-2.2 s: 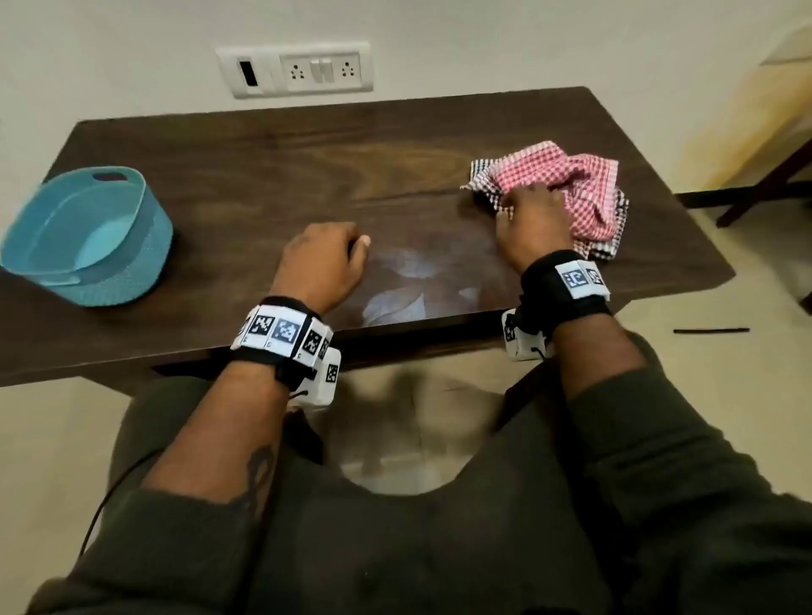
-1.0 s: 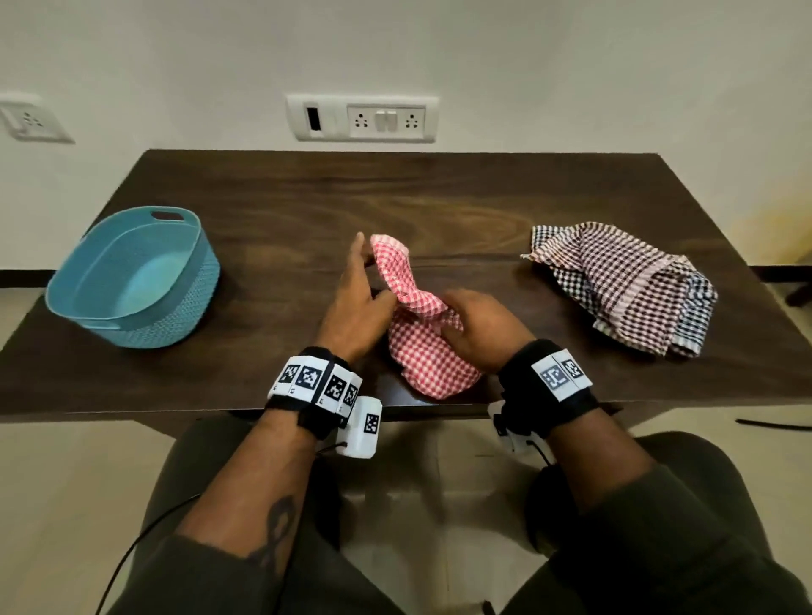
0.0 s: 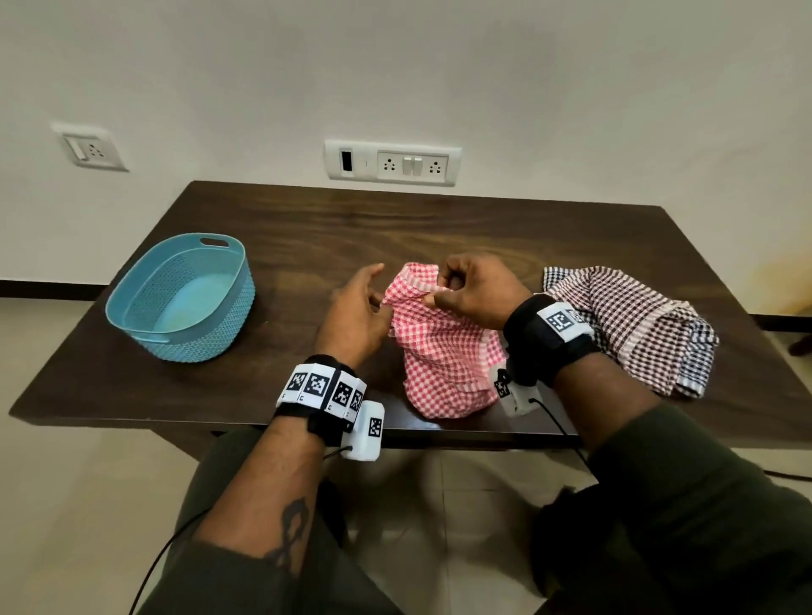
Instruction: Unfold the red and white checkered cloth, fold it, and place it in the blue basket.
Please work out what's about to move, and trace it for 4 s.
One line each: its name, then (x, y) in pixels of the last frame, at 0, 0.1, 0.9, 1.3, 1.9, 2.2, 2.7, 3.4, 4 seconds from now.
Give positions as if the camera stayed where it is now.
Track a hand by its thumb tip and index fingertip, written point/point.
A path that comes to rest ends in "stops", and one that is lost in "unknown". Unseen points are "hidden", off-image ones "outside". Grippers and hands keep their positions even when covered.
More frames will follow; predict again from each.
red and white checkered cloth: (441, 345) (440, 344) (447, 297) (427, 288) (430, 320) (434, 326) (423, 193) (423, 262) (418, 384)
left hand: (390, 305)/(380, 265) (384, 285)/(373, 256) (395, 199)/(399, 198) (413, 190)/(401, 142) (397, 168)/(406, 157) (400, 203)/(390, 201) outside/(339, 6) (316, 264)/(320, 267) (329, 318)/(327, 326)
right hand: (430, 297)/(442, 291) (438, 280)/(439, 277) (517, 177)/(527, 185) (526, 149)/(524, 150) (514, 242)/(513, 254) (492, 217)/(496, 228) (554, 27)/(548, 39) (526, 275)/(522, 278) (510, 333)/(509, 336)

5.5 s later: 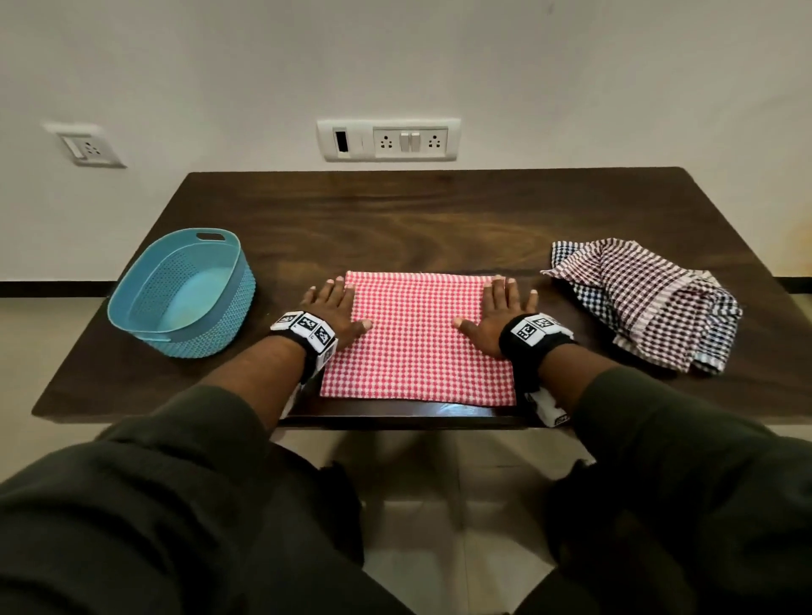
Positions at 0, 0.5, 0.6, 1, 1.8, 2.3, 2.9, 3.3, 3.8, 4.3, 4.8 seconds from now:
red and white checkered cloth: (420, 337) (419, 339) (419, 336) (418, 345) (429, 363) (426, 350) stops
left hand: (370, 319)/(351, 283) (372, 351)/(357, 312) (406, 365)/(397, 323) (386, 393)/(360, 346) (345, 348)/(337, 352) (341, 325)/(329, 323) (360, 317)/(341, 304) (402, 360)/(382, 320) (421, 353)/(405, 339) (399, 386)/(419, 349) (413, 400)/(422, 379)
right hand: (457, 319)/(490, 284) (458, 353)/(491, 315) (431, 368)/(451, 328) (454, 397)/(488, 350) (520, 362)/(519, 366) (512, 324)/(512, 321) (480, 323)/(486, 299) (438, 364)/(459, 320) (480, 362)/(485, 332) (464, 392)/(443, 345) (459, 404)/(443, 380)

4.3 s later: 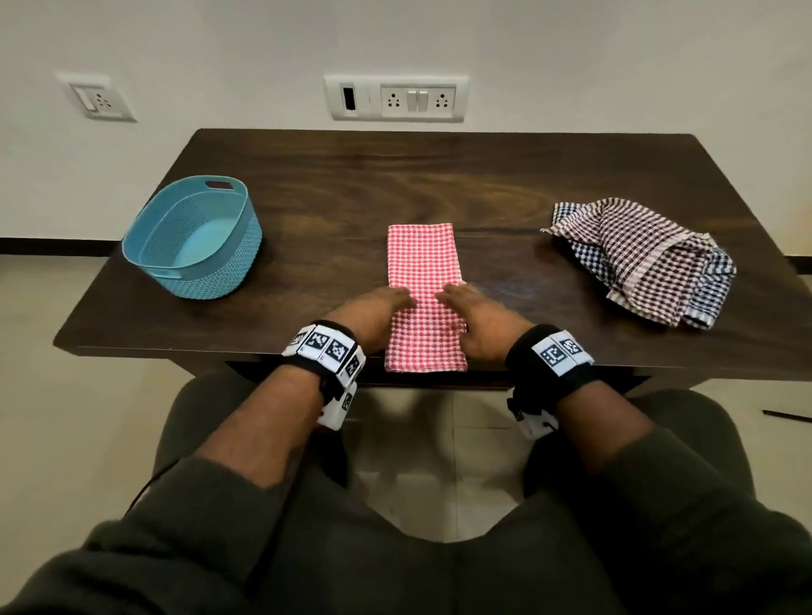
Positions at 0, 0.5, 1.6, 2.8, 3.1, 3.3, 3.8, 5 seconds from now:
red and white checkered cloth: (425, 297) (426, 293) (426, 293) (424, 297) (303, 225) (196, 190) (187, 221) (213, 249)
left hand: (397, 330)/(417, 297) (410, 340)/(420, 325) (398, 275)/(387, 263) (408, 279)/(388, 276) (287, 189)/(293, 201) (178, 167)/(179, 175) (176, 210)/(156, 203) (151, 237)/(145, 229)
right hand: (459, 337)/(441, 294) (453, 345)/(439, 324) (454, 271)/(467, 258) (430, 298)/(448, 297) (325, 236)/(327, 237) (223, 202)/(231, 190) (212, 198)/(221, 180) (197, 233)/(208, 221)

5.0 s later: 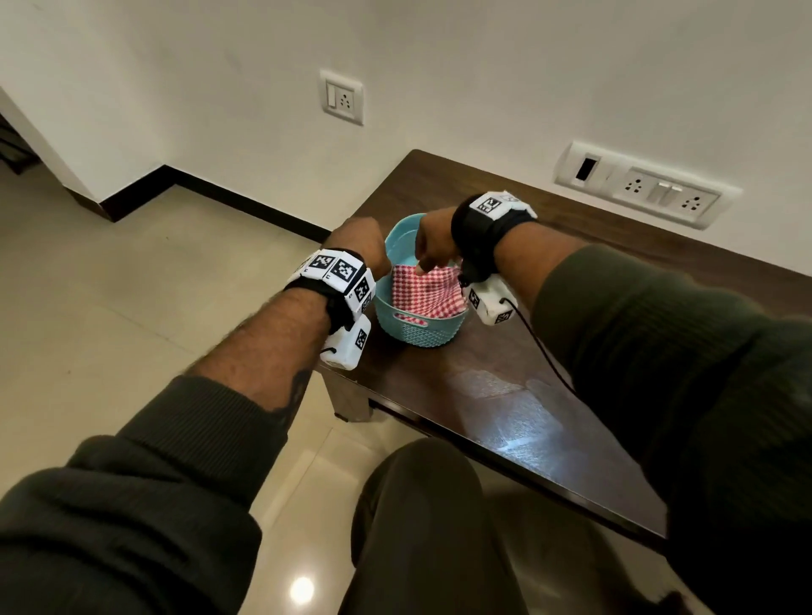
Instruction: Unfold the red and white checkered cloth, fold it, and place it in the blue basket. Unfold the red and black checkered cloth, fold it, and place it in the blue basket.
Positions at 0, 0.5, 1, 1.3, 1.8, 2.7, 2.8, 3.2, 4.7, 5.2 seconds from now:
red and white checkered cloth: (426, 293) (438, 324) (437, 320) (433, 314) (418, 314) (478, 331) stops
dark red and black checkered cloth: hidden hidden hidden hidden hidden outside outside outside (752, 368) (723, 346)
left hand: (384, 268)/(378, 255) (396, 284)/(391, 282) (399, 284)/(390, 277) (398, 285)/(391, 280) (398, 287)/(387, 277) (653, 455)/(632, 424) (650, 454)/(629, 424) (656, 457)/(640, 417) outside/(799, 305) (770, 173)/(733, 175)
right hand: (418, 272)/(427, 260) (430, 311)/(413, 288) (438, 299)/(433, 291) (436, 293)/(443, 263) (439, 342)/(443, 334) outside outside outside outside outside

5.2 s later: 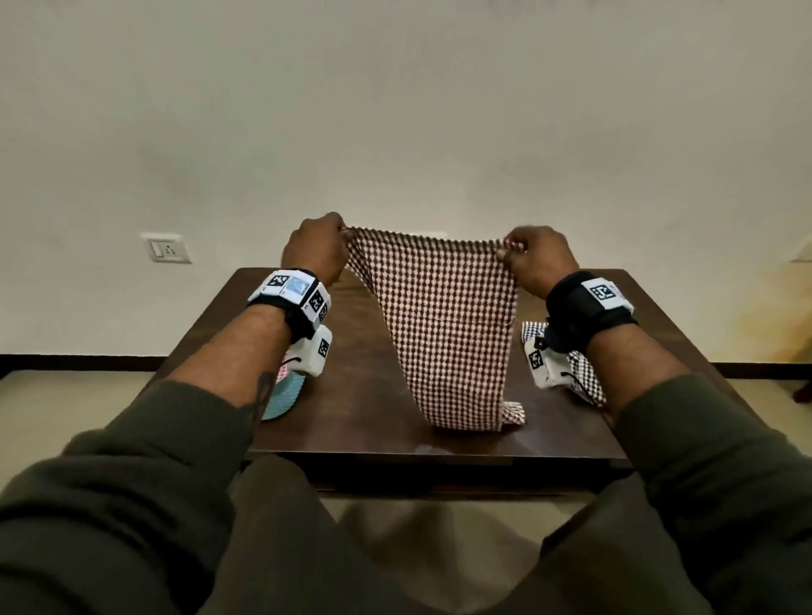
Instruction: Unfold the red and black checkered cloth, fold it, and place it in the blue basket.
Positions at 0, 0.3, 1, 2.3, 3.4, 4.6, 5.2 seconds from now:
dark red and black checkered cloth: (447, 323) (433, 295) (426, 282) (430, 379) (430, 370) (437, 395) (432, 405)
left hand: (348, 232)/(343, 237) (355, 198)/(352, 199) (334, 273)/(345, 272) (376, 329)/(368, 331) (426, 378)/(423, 356) (387, 459)/(382, 421) (365, 389)/(364, 388)
right hand: (501, 251)/(504, 252) (497, 221)/(498, 218) (496, 287)/(497, 286) (485, 330)/(484, 336) (430, 377)/(439, 352) (487, 465)/(487, 421) (498, 393)/(494, 390)

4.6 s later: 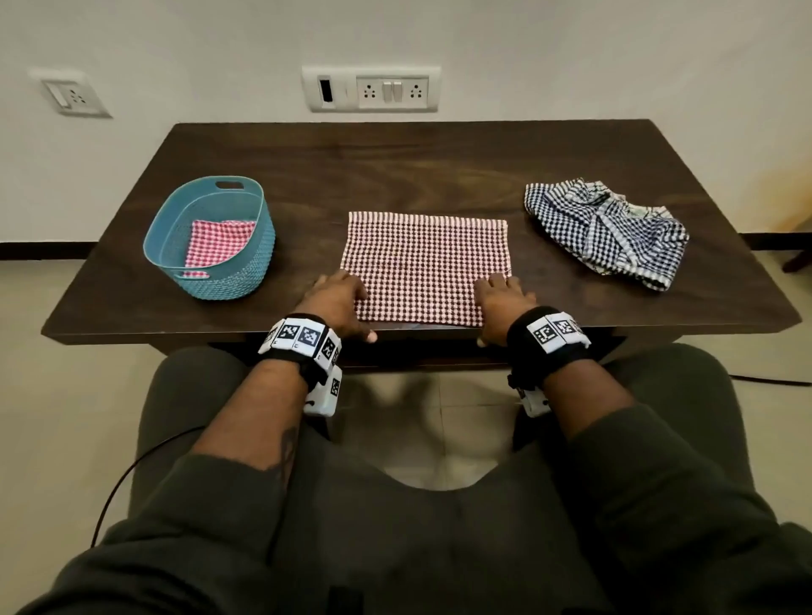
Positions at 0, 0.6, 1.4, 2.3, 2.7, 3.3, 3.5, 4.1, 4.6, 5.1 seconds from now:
dark red and black checkered cloth: (426, 268) (421, 278) (425, 279) (418, 279) (421, 279) (421, 273) (419, 280) (414, 266) (412, 289) (415, 289)
left hand: (372, 336)/(364, 298) (342, 261)/(340, 260) (341, 255)/(332, 250) (379, 283)/(358, 252) (379, 292)/(369, 262) (399, 266)/(391, 257) (392, 268)/(408, 244) (407, 299)/(414, 300) (388, 266)/(381, 278) (383, 266)/(373, 270)
right hand: (480, 339)/(481, 294) (499, 262)/(493, 258) (503, 257)/(497, 254) (453, 286)/(480, 251) (463, 291)/(478, 258) (466, 296)/(469, 286) (455, 292)/(446, 294) (465, 347)/(435, 290) (426, 268)/(425, 265) (436, 257)/(441, 267)

